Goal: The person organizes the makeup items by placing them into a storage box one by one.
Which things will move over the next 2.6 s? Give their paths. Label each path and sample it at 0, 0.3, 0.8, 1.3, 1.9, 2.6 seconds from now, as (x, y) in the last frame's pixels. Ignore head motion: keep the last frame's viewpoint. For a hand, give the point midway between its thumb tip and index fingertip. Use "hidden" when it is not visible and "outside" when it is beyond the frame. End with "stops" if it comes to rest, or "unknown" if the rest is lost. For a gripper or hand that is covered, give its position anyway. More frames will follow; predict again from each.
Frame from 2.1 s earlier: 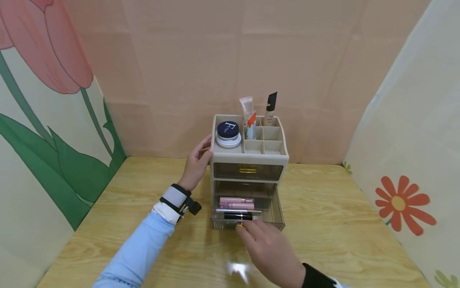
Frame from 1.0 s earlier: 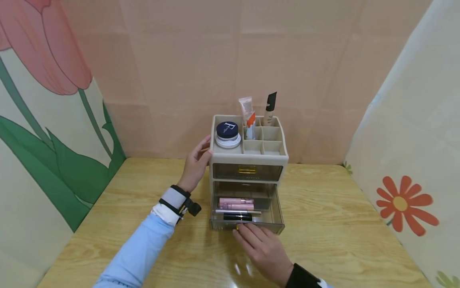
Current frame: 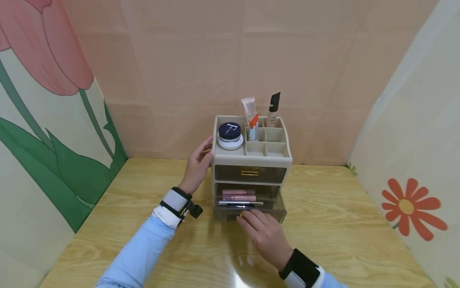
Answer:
translucent drawer with gold handle: (249, 207) (249, 200) (248, 194) stops
right hand: (253, 220) (252, 209) (252, 198) (253, 194) (259, 193) (298, 146)

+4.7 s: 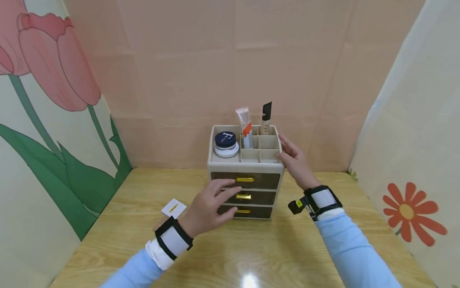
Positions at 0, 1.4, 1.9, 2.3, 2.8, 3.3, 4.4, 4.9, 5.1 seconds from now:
translucent drawer with gold handle: (244, 212) (243, 212) (243, 212) (243, 212) (243, 218) (243, 225) (243, 231) stops
left hand: (250, 198) (263, 218) (261, 217) (261, 219) (260, 229) (260, 243) (260, 258) (258, 248) (246, 234)

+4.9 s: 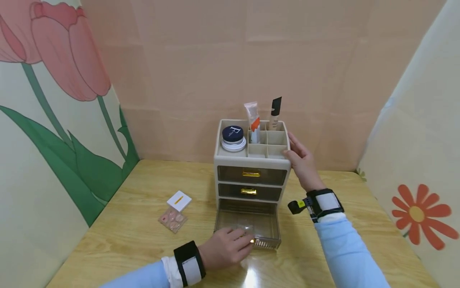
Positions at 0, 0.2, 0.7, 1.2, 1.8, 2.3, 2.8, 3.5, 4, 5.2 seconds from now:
pink eyeshadow palette: (173, 220) (173, 220) (174, 219) (175, 218) (175, 219) (176, 219) (175, 219) (174, 218) (183, 214) (250, 221)
left hand: (263, 244) (251, 229) (213, 211) (190, 214) (189, 218) (188, 223) (190, 221) (187, 223) (198, 220) (258, 227)

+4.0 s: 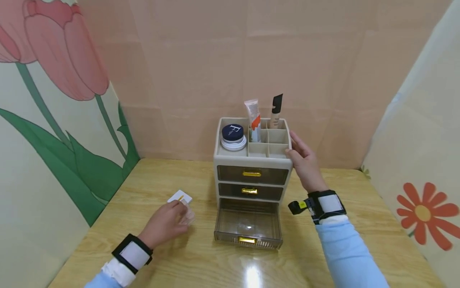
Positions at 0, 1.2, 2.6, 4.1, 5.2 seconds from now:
pink eyeshadow palette: (183, 214) (251, 222) (268, 226) (263, 224) (263, 224)
left hand: (198, 221) (259, 228) (281, 234) (271, 225) (195, 199)

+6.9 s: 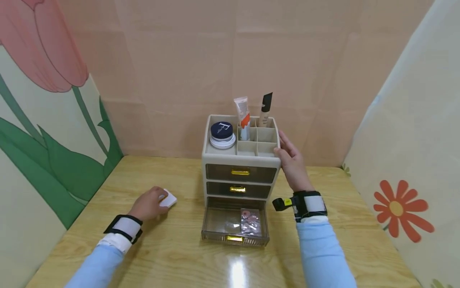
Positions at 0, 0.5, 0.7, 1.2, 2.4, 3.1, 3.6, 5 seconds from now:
white square compact with gold stripe: (167, 199) (176, 198) (184, 200) (208, 210) (232, 221) (235, 222) (234, 223) (228, 220)
left hand: (179, 201) (190, 203) (197, 206) (218, 214) (241, 224) (242, 226) (243, 224) (248, 242)

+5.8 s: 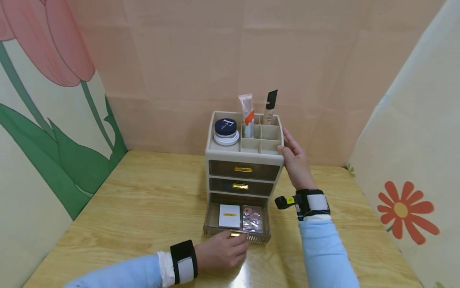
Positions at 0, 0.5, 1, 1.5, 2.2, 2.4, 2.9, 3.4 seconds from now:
translucent drawer with gold handle: (237, 222) (237, 221) (237, 218) (238, 210) (238, 203) stops
left hand: (254, 251) (252, 247) (249, 240) (250, 229) (253, 214) stops

